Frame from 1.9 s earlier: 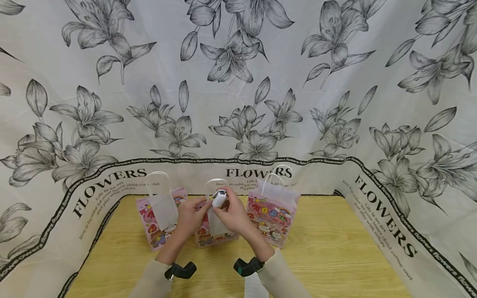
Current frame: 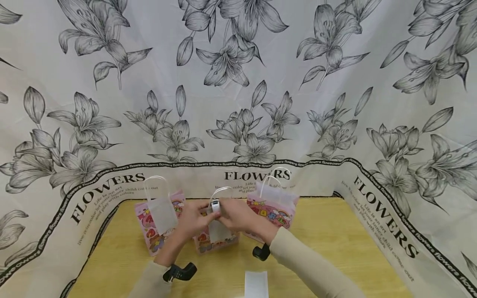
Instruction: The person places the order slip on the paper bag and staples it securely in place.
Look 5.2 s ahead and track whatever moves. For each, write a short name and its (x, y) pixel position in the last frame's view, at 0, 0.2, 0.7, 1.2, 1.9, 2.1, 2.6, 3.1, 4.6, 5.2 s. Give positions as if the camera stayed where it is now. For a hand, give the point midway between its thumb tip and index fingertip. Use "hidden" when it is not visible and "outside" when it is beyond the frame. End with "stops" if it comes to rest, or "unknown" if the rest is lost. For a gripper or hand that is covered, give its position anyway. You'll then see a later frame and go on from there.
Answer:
small white stapler: (215, 207) (216, 208) (215, 206) (221, 203) (250, 221) (254, 231) (253, 232) (240, 239) (304, 257) (312, 265)
pink cartoon paper bag: (216, 230) (216, 231) (214, 229) (214, 227) (218, 222) stops
white paper order slip: (218, 228) (218, 228) (217, 227) (217, 223) (218, 217) stops
left hand: (228, 208) (228, 209) (226, 208) (222, 206) (221, 204) (221, 202) (215, 192) (214, 229) (239, 276) (254, 275)
right hand: (225, 213) (225, 214) (223, 213) (225, 201) (251, 223) (254, 233) (253, 229) (241, 238) (305, 252) (314, 259)

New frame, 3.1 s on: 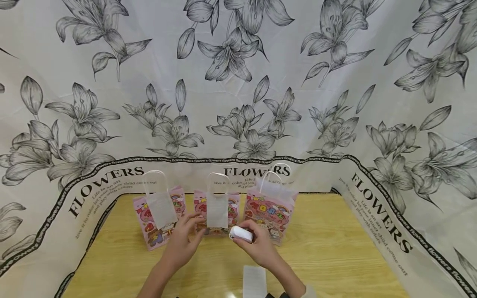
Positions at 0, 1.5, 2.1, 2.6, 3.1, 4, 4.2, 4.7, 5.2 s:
small white stapler: (241, 234) (304, 255) (311, 263) stops
white paper order slip: (255, 283) (255, 283) (255, 283) (257, 286) (255, 281) (258, 266) (261, 259) (264, 242) (274, 230)
left hand: (214, 224) (239, 271) (253, 269) (258, 272) (259, 274) (262, 253) (265, 245) (270, 229) (275, 214)
right hand: (242, 233) (303, 247) (311, 254) (312, 258) (311, 259) (287, 250) (282, 245) (280, 233) (288, 220)

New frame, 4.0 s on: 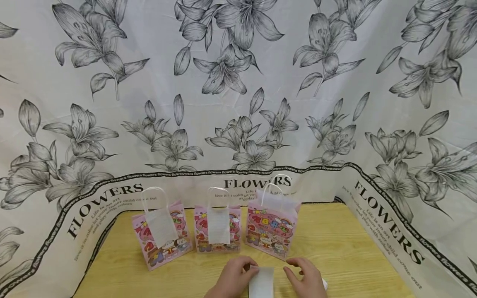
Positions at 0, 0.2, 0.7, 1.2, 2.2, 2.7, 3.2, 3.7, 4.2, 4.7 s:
pink cartoon paper bag: (271, 229) (271, 229) (271, 229) (271, 229) (276, 235) (274, 242) (269, 244) stops
white paper order slip: (262, 283) (264, 276) (266, 257) (274, 243) (275, 234) (273, 238) (270, 241) stops
left hand: (266, 268) (268, 260) (273, 242) (277, 227) (279, 218) (274, 219) (271, 222) (271, 223) stops
right hand: (292, 264) (286, 259) (284, 246) (291, 232) (300, 218) (295, 220) (290, 223) (288, 223) (288, 222) (301, 223)

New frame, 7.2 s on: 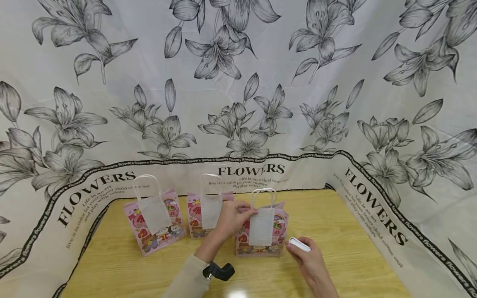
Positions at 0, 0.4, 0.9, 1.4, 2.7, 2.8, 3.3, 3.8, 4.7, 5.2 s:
small white stapler: (300, 245) (310, 234) (293, 223) (267, 206) (265, 211) (265, 211) (265, 213) (263, 212) (260, 211) (259, 210)
left hand: (264, 210) (263, 210) (264, 210) (264, 210) (271, 211) (273, 212) (274, 214) (272, 211) stops
right hand: (301, 240) (311, 230) (294, 221) (269, 207) (268, 213) (268, 213) (270, 216) (265, 211) stops

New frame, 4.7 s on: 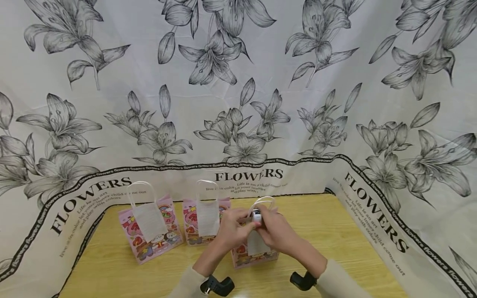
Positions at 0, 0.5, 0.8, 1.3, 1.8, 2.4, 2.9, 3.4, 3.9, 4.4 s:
small white stapler: (256, 217) (256, 217) (256, 217) (252, 216) (255, 219) (280, 228) (275, 249) (274, 262) (278, 267) (280, 267)
pink cartoon paper bag: (255, 243) (253, 242) (254, 241) (254, 243) (251, 238) (254, 238) (262, 228) (262, 224) stops
white paper order slip: (257, 240) (255, 240) (257, 239) (255, 240) (253, 236) (258, 234) (263, 227) (263, 220) stops
left hand: (267, 217) (266, 217) (266, 219) (263, 217) (261, 216) (265, 216) (273, 212) (271, 206) (271, 201) (261, 193)
right hand: (260, 218) (260, 218) (259, 220) (256, 217) (256, 218) (280, 231) (275, 249) (275, 262) (279, 267) (281, 267)

